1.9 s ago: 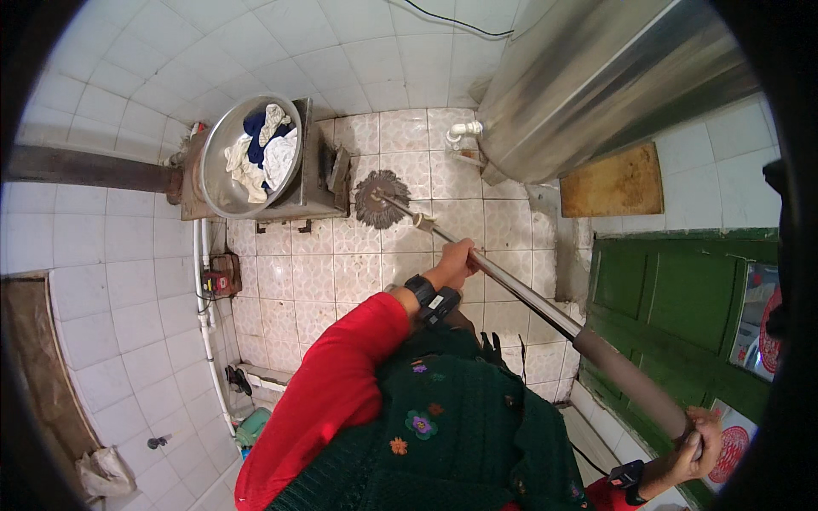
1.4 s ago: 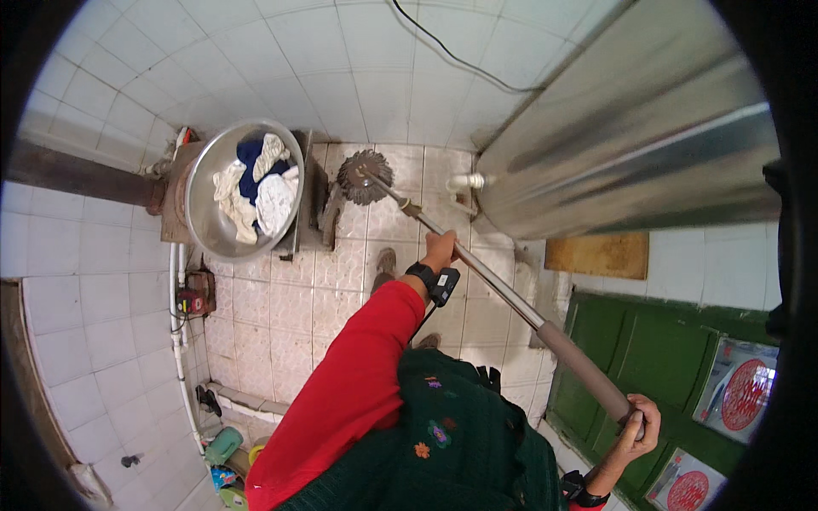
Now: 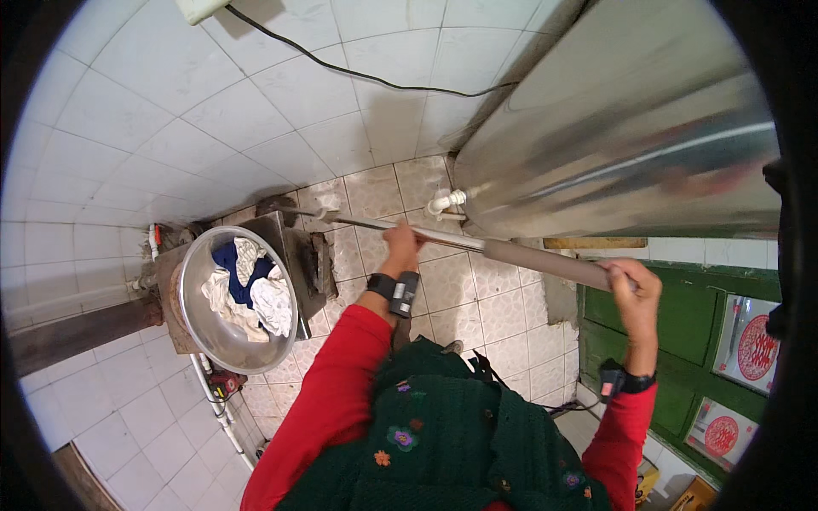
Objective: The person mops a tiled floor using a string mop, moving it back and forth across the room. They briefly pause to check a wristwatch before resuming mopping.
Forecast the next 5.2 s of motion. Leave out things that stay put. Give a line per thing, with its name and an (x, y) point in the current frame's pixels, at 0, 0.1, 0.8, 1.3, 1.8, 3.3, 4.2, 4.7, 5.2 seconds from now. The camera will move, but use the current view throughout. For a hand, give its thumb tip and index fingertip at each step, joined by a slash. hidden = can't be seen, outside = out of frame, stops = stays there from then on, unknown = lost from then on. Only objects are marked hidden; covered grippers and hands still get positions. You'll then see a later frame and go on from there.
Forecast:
string mop with brown foam grip: (435, 236) (491, 253) (583, 284) (553, 206) (509, 244) (518, 415) (494, 488) (558, 454) (569, 456)
left hand: (399, 218)/(403, 225) (458, 227)/(460, 234) (547, 232)/(562, 236) (515, 169)/(515, 174) (466, 207)/(466, 212) (508, 367)/(505, 371) (468, 425)/(467, 429) (543, 396)/(537, 401) (561, 415)/(555, 418)
right hand: (612, 271)/(604, 266) (671, 319)/(664, 314) unknown

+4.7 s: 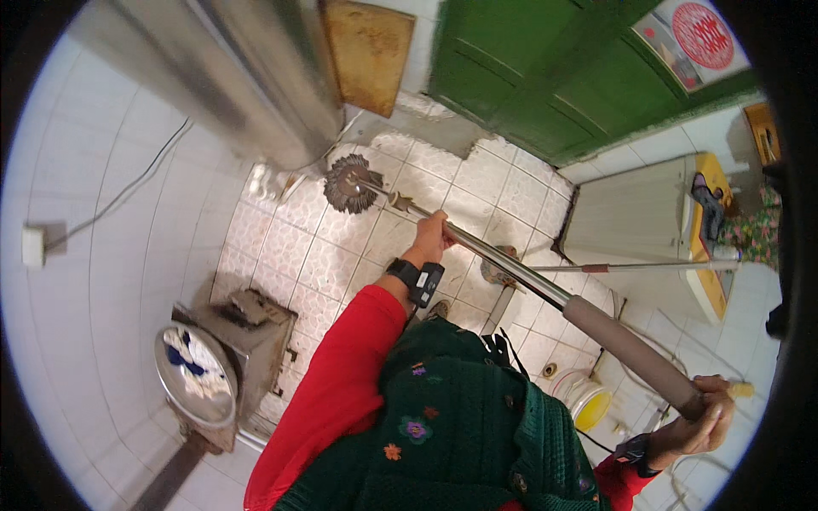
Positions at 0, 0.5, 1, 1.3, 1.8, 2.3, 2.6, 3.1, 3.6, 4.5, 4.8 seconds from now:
string mop with brown foam grip: (479, 247) (521, 235) (512, 340) (521, 383) (592, 329) (616, 256) (635, 277) (738, 280) (680, 161) (651, 141) (659, 147)
thin mop with white grip and rag head: (607, 267) (607, 267) (607, 267) (607, 267) (607, 267) (607, 267) (607, 267) (607, 267) (607, 267) (688, 363) (711, 392)
left hand: (446, 214)/(447, 223) (498, 208)/(497, 217) (470, 294)/(471, 307) (461, 330)/(463, 335) (546, 276)/(543, 283) (573, 234)/(573, 238) (581, 252)/(571, 259) (706, 275)/(720, 256) (702, 110)/(697, 111) (692, 74)/(686, 83) (699, 85)/(693, 94)
right hand: (717, 407)/(706, 402) (706, 451)/(696, 447) (695, 483)/(689, 478) (673, 472)/(667, 468) (677, 491)/(671, 486) (706, 423)/(694, 428) (739, 432)/(730, 432) unknown

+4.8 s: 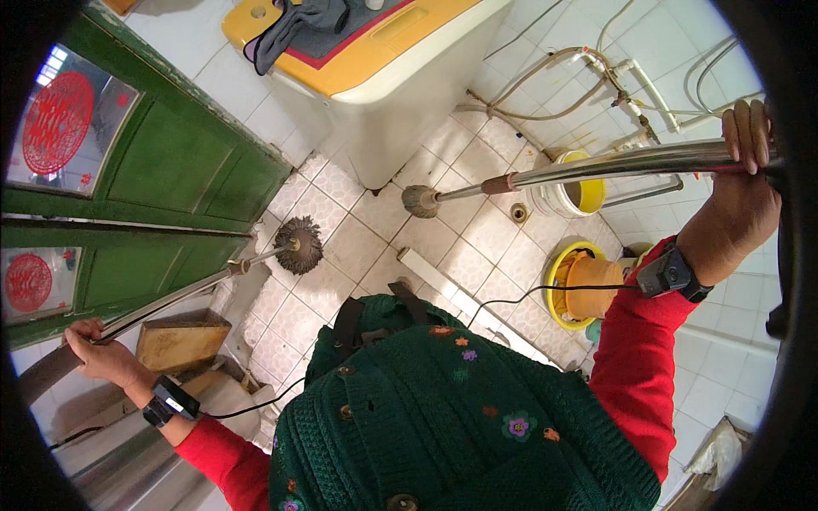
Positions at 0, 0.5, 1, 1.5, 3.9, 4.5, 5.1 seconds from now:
string mop with brown foam grip: (147, 312) (161, 301) (157, 303) (142, 313) outside outside outside
thin mop with white grip and rag head: (588, 167) (552, 96) (481, 71) (476, 51) (473, 94) stops
left hand: (72, 326)/(83, 338) (76, 324)/(86, 334) (86, 324)/(84, 320) (95, 319)/(98, 322) unknown

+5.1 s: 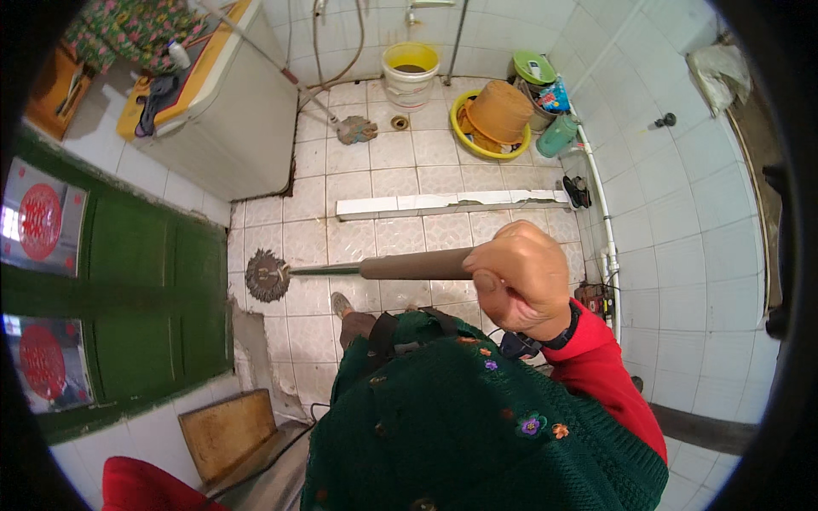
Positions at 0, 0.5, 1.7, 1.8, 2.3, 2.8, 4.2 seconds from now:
string mop with brown foam grip: (332, 270) (309, 267) (258, 231) (259, 222) (255, 194) (312, 297) (337, 401)
left hand: (488, 398)/(491, 359) outside/(396, 496) (274, 244)/(275, 245) (271, 239)/(272, 242) (279, 196)/(279, 200) (320, 277)/(324, 281) (336, 358)/(342, 365)
right hand: (473, 267)/(475, 263) (496, 244)/(491, 242) (337, 113)/(351, 119) (329, 104)/(348, 111) (293, 147)/(305, 148) (572, 345)/(569, 285) outside

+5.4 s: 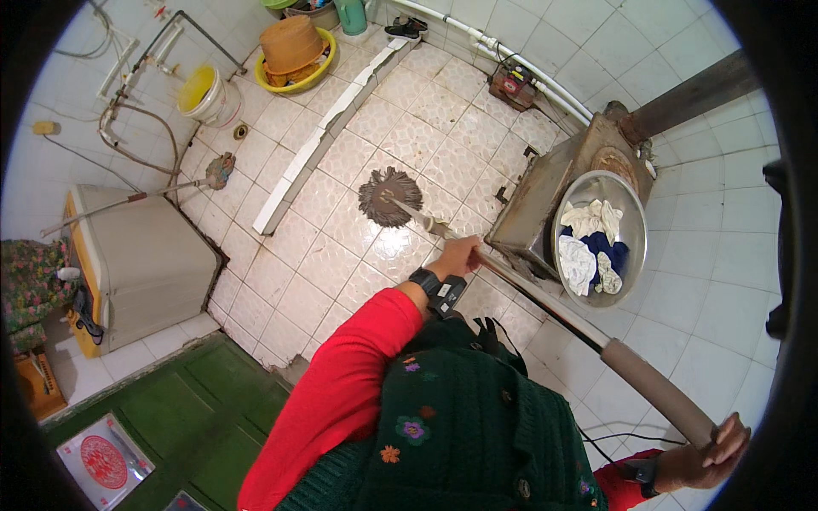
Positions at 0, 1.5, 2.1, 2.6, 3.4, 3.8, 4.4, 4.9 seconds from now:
string mop with brown foam grip: (509, 276) (483, 24) (522, 95) (499, 275) (518, 135) (454, 67) (344, 226) (337, 332)
left hand: (478, 242)/(474, 249) (468, 55)/(468, 58) (507, 109)/(502, 115) (479, 240)/(476, 250) (518, 151)/(515, 155) (452, 87)/(452, 95) (365, 213)/(364, 228) (359, 279)/(357, 289)

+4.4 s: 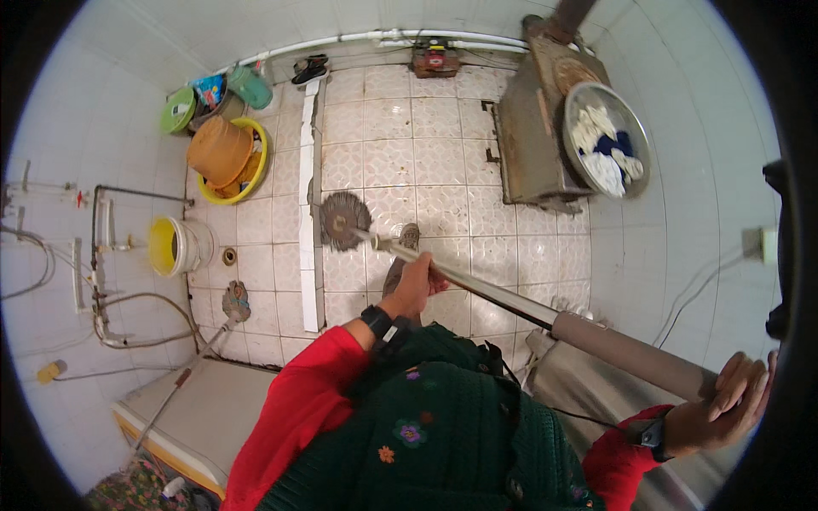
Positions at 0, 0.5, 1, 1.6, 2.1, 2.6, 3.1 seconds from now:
string mop with brown foam grip: (467, 281) (516, 366) (510, 203) (553, 345) (558, 435) (593, 376) (604, 371)
left hand: (431, 254)/(439, 267) (469, 311)/(472, 320) (477, 175)/(477, 182) (528, 285)/(526, 295) (554, 381)/(549, 383) (584, 338)/(581, 339) (592, 333)/(585, 338)

